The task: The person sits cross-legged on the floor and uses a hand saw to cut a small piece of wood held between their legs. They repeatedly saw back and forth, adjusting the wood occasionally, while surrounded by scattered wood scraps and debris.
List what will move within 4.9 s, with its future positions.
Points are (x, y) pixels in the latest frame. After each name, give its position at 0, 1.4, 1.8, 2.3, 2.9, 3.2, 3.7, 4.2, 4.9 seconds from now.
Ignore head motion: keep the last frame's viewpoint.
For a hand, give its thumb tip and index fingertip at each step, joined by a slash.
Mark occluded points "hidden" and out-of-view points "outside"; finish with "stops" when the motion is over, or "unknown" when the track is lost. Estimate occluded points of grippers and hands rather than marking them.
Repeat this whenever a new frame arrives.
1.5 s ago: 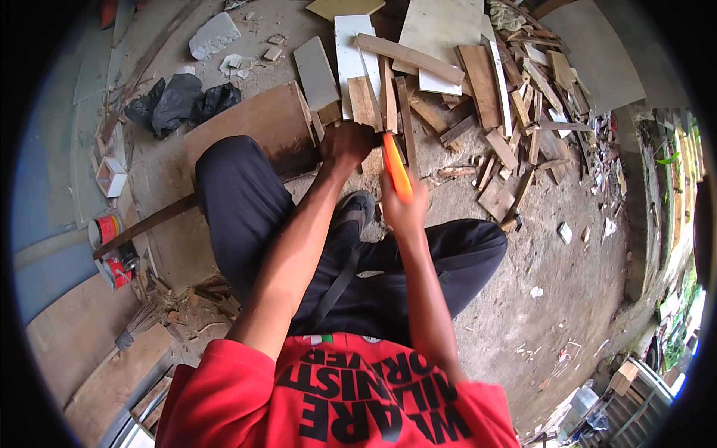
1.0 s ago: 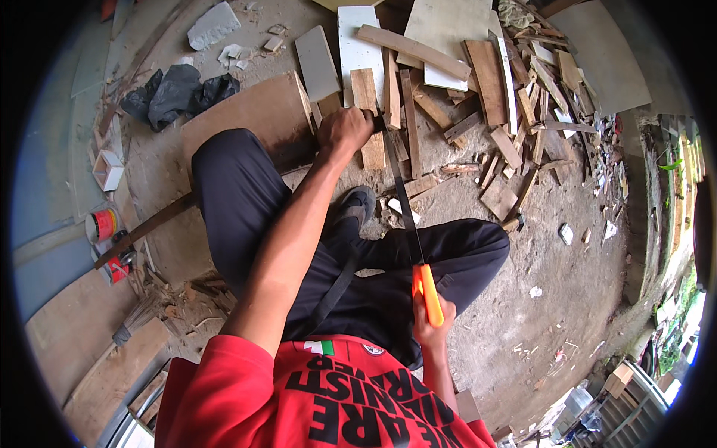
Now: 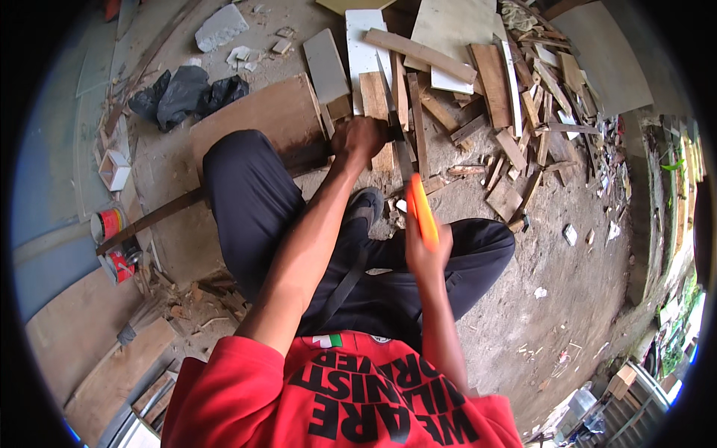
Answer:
hand saw with orange handle: (413, 183) (415, 246) (403, 189) (404, 127) (403, 197) (399, 151) (405, 130) (402, 160) (441, 198)
long dark wooden strip: (192, 198) (193, 187) (187, 189) (199, 176) (192, 184) (192, 181) (199, 170) (204, 133) (182, 189)
left hand: (375, 130)/(366, 135) (371, 127)/(364, 133) (362, 122)/(356, 125) (387, 122)/(379, 123) (369, 123)/(361, 128) (374, 117)/(369, 119) (386, 121)/(377, 124) (379, 142)/(374, 140) (381, 116)/(369, 134)
right hand: (410, 210)/(409, 218) (407, 267)/(409, 271) (394, 221)/(397, 225) (393, 159)/(398, 169) (397, 235)/(400, 241) (391, 181)/(393, 190) (396, 160)/(399, 166) (381, 184)/(380, 195) (426, 219)/(425, 225)

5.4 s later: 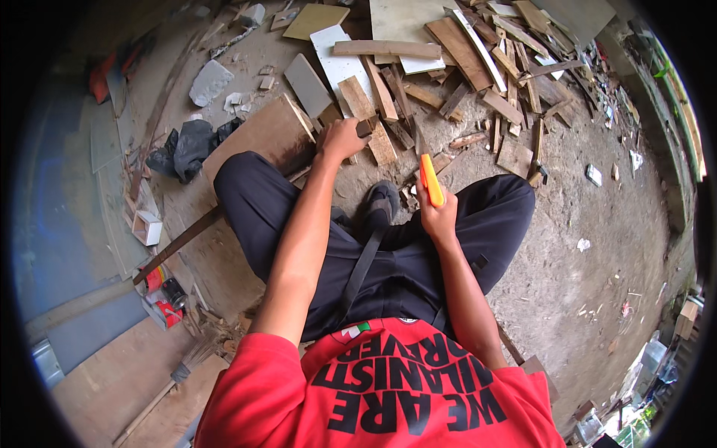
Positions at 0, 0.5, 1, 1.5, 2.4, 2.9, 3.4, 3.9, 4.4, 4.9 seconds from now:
hand saw with orange handle: (425, 160) (402, 190) (408, 194) (409, 196) (413, 163) (415, 185) (411, 194) (409, 183) (400, 140) (389, 132)
long dark wooden strip: (208, 218) (214, 215) (218, 213) (221, 211) (220, 215) (222, 214) (221, 215) (224, 214) (225, 198) (223, 204)
left hand: (373, 138)/(360, 129) (364, 139)/(359, 134) (363, 138)/(360, 134) (361, 129)/(359, 134) (360, 132)/(356, 129) (361, 128)/(357, 131) (362, 131)/(357, 128) (365, 131)/(360, 130) (374, 139)/(371, 138) (368, 137)/(364, 135)
right hand: (419, 185)/(422, 191) (401, 219)/(405, 223) (408, 223)/(413, 231) (409, 225)/(414, 234) (431, 193)/(437, 211) (416, 216)/(418, 219) (411, 224)/(418, 232) (412, 215)/(417, 221) (401, 170)/(406, 181) (390, 161)/(397, 172)

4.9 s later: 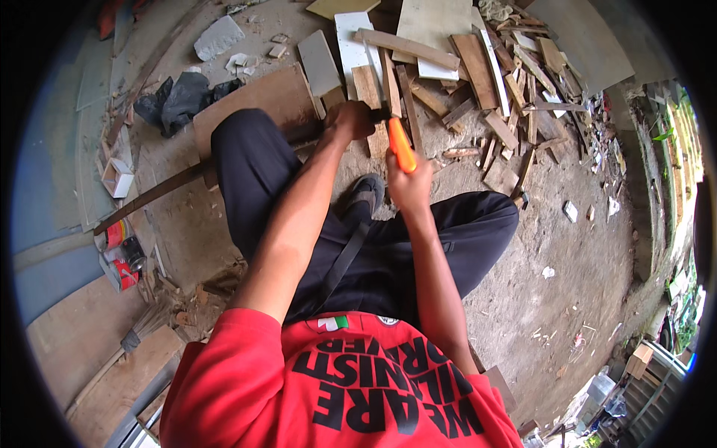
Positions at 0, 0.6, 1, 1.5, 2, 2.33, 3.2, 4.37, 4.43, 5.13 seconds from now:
hand saw with orange handle: (394, 125) (405, 173) (403, 187) (402, 182) (406, 182) (402, 196) (426, 167) (420, 168) (417, 168) (394, 164)
long dark wooden strip: (201, 169) (200, 187) (191, 185) (191, 181) (195, 180) (196, 178) (191, 183) (183, 191) (183, 192) (193, 183)
left hand: (364, 126)/(359, 124) (357, 109)/(347, 105) (367, 115)/(353, 101) (367, 120)/(358, 105) (362, 100)/(351, 107) (359, 97)/(346, 105) (371, 119)/(361, 98) (358, 125)/(350, 118) (358, 125)/(351, 118) (361, 124)/(358, 121)
right hand: (389, 154)/(393, 166) (403, 200)/(407, 207) (401, 216)/(404, 224) (397, 214)/(401, 227) (405, 206)/(407, 204) (396, 224)/(403, 234) (416, 181)/(415, 196) (410, 187)/(411, 199) (406, 189)/(410, 199) (390, 190)/(397, 200)

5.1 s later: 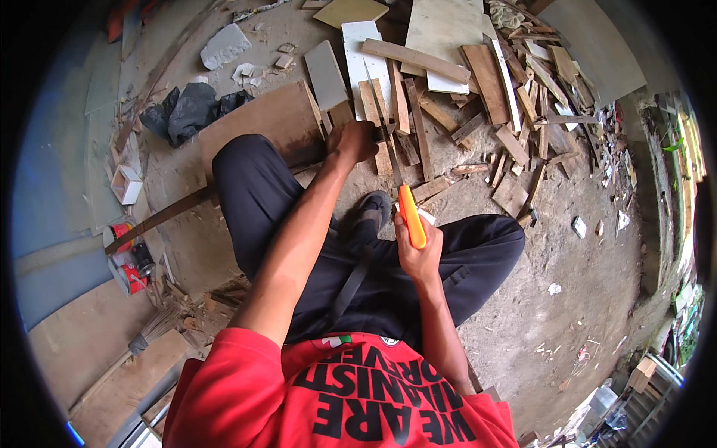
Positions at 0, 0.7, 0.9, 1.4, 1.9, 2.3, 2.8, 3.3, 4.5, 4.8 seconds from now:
hand saw with orange handle: (403, 190) (414, 227) (421, 231) (406, 187) (405, 180) (403, 178) (400, 181) (416, 230) (408, 208) (395, 193)
long dark wooden strip: (203, 195) (202, 196) (200, 197) (195, 185) (196, 197) (187, 205) (193, 210) (187, 212) (181, 213) (182, 224)
left hand: (373, 142)/(370, 138) (362, 137)/(361, 141) (365, 145)/(362, 141) (371, 153)/(371, 156) (370, 141)/(369, 141) (367, 145)/(363, 143) (364, 144)/(362, 140) (362, 144)/(360, 143) (359, 144)/(357, 145) (357, 143)/(356, 140)
right hand: (398, 218)/(405, 227) (412, 255)/(417, 266) (415, 254)/(420, 265) (403, 215)/(403, 225) (396, 208)/(400, 218) (402, 208)/(402, 214) (401, 211)/(404, 223) (415, 262)/(423, 276) (406, 241)/(413, 251) (392, 222)/(397, 230)

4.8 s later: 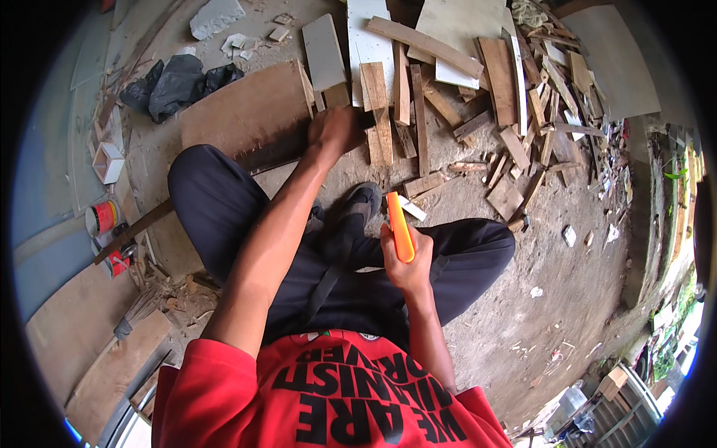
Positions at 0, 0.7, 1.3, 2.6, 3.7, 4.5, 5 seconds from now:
hand saw with orange handle: (392, 198) (398, 196) (398, 218) (401, 244) (388, 178) (402, 222) (398, 219)
long dark wooden strip: (162, 209) (171, 198) (167, 192) (162, 196) (168, 181) (172, 177) (172, 173)
left hand: (355, 131)/(354, 127) (360, 124)/(357, 118) (362, 138)/(361, 136) (356, 136)/(357, 138) (360, 136)/(360, 132) (368, 138)/(359, 125) (369, 134)/(359, 132)
right hand: (386, 230)/(391, 237) (391, 224)/(395, 228) (391, 249)/(396, 262) (394, 276)/(397, 283) (375, 210)/(379, 216) (391, 250)/(394, 257) (389, 249)/(391, 256)

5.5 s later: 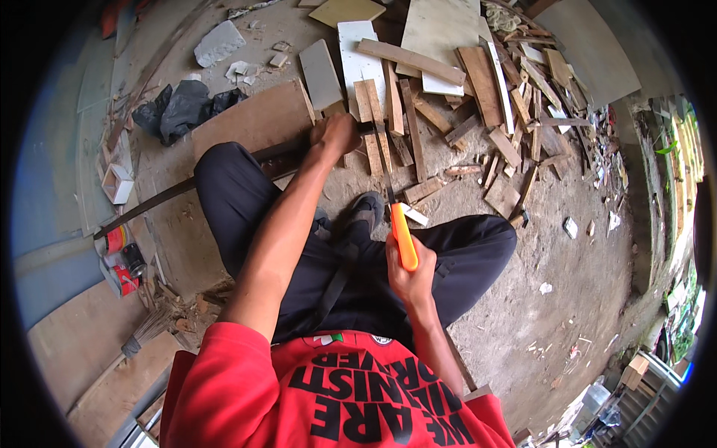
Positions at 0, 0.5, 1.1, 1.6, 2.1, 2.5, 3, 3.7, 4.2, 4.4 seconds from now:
hand saw with orange handle: (395, 208) (392, 171) (384, 167) (397, 155) (411, 208) (413, 215) (403, 217) (392, 211) (398, 248) (397, 207)
left hand: (352, 135)/(347, 137) (353, 134)/(348, 138) (347, 134)/(346, 134) (349, 138)/(350, 139) (365, 146)/(350, 134) (371, 138)/(353, 138) (368, 125)/(346, 135) (346, 129)/(346, 138) (359, 125)/(345, 136) (349, 127)/(344, 134)
right hand: (391, 240)/(395, 247) (389, 202)/(393, 211) (377, 200)/(379, 201) (393, 187)/(395, 203) (399, 237)/(403, 246) (400, 247)/(406, 259) (392, 248)/(399, 262) (380, 243)/(390, 257) (392, 280)/(396, 288) (396, 240)/(397, 246)

